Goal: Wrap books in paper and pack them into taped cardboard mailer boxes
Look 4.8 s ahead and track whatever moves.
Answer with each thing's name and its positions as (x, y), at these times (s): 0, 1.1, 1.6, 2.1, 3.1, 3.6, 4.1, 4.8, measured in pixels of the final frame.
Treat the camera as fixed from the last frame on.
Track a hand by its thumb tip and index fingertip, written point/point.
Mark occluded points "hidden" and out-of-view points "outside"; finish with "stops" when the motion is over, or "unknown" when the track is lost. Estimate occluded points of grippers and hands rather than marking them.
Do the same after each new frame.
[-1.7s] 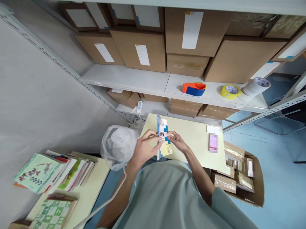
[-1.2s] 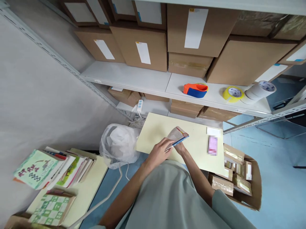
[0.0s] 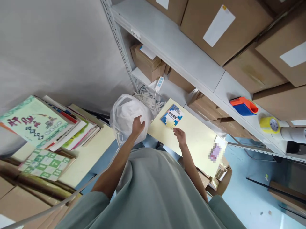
white translucent wrapping paper sheet: hidden (131, 115) (130, 96) (122, 79) (160, 100) (200, 119) (214, 134) (194, 140)
left hand: (144, 121)/(143, 115) (126, 110)/(126, 107) (122, 105)/(122, 107) (124, 102)/(130, 101) (151, 105)/(149, 106) (189, 127)/(186, 109) (210, 141)/(210, 139) (185, 139)/(187, 132)
right hand: (173, 129)/(174, 129) (139, 115)/(143, 111) (131, 105)/(132, 86) (124, 103)/(128, 100) (176, 115)/(174, 115) (218, 124)/(209, 123) unknown

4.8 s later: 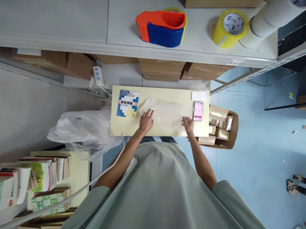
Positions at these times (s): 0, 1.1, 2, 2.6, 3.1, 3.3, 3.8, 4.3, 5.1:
white translucent wrapping paper sheet: (164, 114) (162, 114) (163, 114) (160, 108) (160, 107) (161, 108) (160, 109) (159, 110) (153, 108)
left hand: (153, 120)/(153, 110) (140, 118)/(138, 109) (140, 112)/(139, 107) (160, 116)/(156, 106) (158, 112)/(151, 104) (156, 113)/(150, 104) (157, 112)/(151, 105) (155, 112)/(149, 104) (146, 110)/(143, 103)
right hand: (183, 115)/(182, 119) (183, 112)/(182, 115) (185, 113)/(189, 110) (161, 113)/(164, 106) (160, 113)/(163, 105) (164, 113)/(167, 105) (158, 113)/(161, 106) (167, 118)/(173, 110) (162, 114)/(168, 106)

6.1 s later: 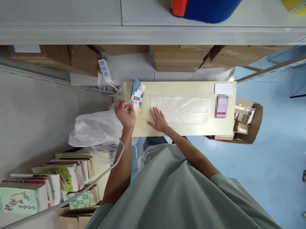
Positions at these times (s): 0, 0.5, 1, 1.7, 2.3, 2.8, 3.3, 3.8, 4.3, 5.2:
blue and white paperback book: (137, 97) (187, 104) (187, 111) (185, 110) (185, 110) (184, 109) (185, 110) (184, 110) (185, 110) (166, 110)
white translucent wrapping paper sheet: (181, 111) (181, 111) (181, 111) (184, 108) (187, 109) (177, 109) (175, 110) (174, 111) (173, 111) (164, 114)
left hand: (132, 103)/(131, 104) (179, 105)/(176, 108) (180, 115)/(178, 115) (178, 114)/(176, 115) (178, 114)/(176, 115) (178, 114)/(176, 114) (183, 117)/(180, 112) (196, 118)/(191, 110) unknown
right hand: (147, 120)/(151, 108) (195, 109)/(191, 110) (195, 115)/(194, 116) (202, 116)/(202, 116) (207, 117)/(204, 120) (186, 118)/(185, 119) (191, 110)/(188, 107) (191, 106)/(188, 104) (197, 109)/(190, 107) (165, 104)/(166, 95)

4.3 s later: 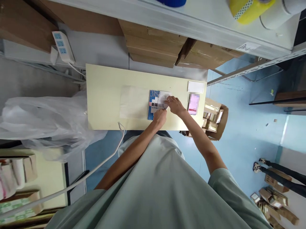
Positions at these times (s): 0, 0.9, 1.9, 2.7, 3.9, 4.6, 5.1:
blue and white paperback book: (158, 105) (136, 103) (137, 103) (105, 90) (106, 88) stops
white translucent wrapping paper sheet: (142, 103) (137, 104) (137, 104) (106, 91) stops
right hand: (170, 105)/(164, 102) (135, 96)/(138, 88) (146, 108)/(151, 102) (118, 96)/(118, 89) (144, 121)/(146, 121) (103, 184)/(111, 176) outside/(84, 223)

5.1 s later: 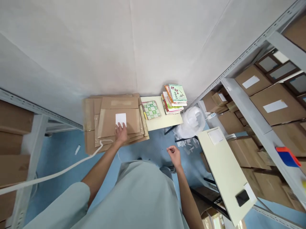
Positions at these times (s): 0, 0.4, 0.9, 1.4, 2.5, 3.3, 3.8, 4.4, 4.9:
brown cardboard mailer box: (120, 118) (118, 117) (110, 105) (162, 102) (240, 158) (237, 155) (235, 153) (236, 153) (244, 157)
left hand: (129, 137)/(124, 123) (131, 131)/(130, 122) (117, 114)/(121, 107) (152, 91)/(146, 91) unknown
right hand: (167, 148)/(169, 150) (168, 149)/(170, 150) (166, 146)/(168, 148) (196, 140)/(193, 142) (255, 184)/(250, 183) (252, 177)/(247, 175) (249, 191)/(244, 190) (255, 188)/(248, 186) (264, 173)/(253, 170)

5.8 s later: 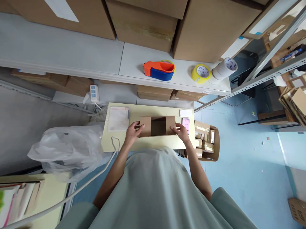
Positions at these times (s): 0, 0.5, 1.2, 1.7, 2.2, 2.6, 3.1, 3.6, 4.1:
orange and blue tape dispenser: (159, 70) (159, 70) (159, 70) (159, 70) (159, 70) (159, 70) (159, 70) (158, 70) (155, 92)
left hand: (146, 125)/(142, 122) (147, 135)/(135, 115) (145, 126)/(144, 124) (145, 126)/(144, 124) (145, 126)/(144, 124) (145, 127)/(143, 124) (142, 115)/(143, 113) (137, 90)/(139, 88) (120, 113)/(125, 110)
right hand: (171, 127)/(173, 125) (176, 134)/(178, 121) (173, 125)/(173, 124) (174, 125)/(173, 125) (174, 124)/(173, 123) (172, 124)/(172, 123) (173, 111)/(172, 110) (152, 74)/(159, 65) (152, 98)/(160, 88)

